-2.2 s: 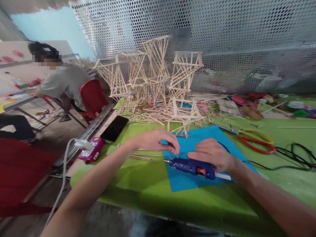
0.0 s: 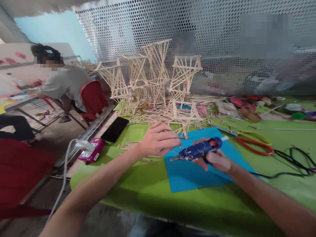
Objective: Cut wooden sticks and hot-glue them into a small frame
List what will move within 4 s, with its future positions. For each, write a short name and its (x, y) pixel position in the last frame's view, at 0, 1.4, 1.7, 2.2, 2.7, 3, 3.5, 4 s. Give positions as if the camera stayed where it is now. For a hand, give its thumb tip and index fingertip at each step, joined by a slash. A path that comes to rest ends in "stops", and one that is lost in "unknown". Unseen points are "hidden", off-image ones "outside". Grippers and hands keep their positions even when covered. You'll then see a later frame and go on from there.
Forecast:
blue hot glue gun: (198, 150) (192, 157) (192, 157) (192, 155) (193, 153) (193, 153) (192, 156) (194, 158)
left hand: (176, 145)/(179, 145) (180, 148)/(188, 139) (178, 151)/(188, 142) (180, 151)/(181, 141) (178, 151)/(182, 142) (176, 148)/(182, 143) (176, 144)/(176, 146) (175, 145)/(177, 148)
right hand: (207, 157)/(199, 162) (196, 146)/(193, 148) (196, 147)/(193, 148) (198, 144)/(195, 146) (198, 143)/(194, 144) (198, 143)/(194, 144) (197, 144)/(194, 147) (197, 146)/(196, 148)

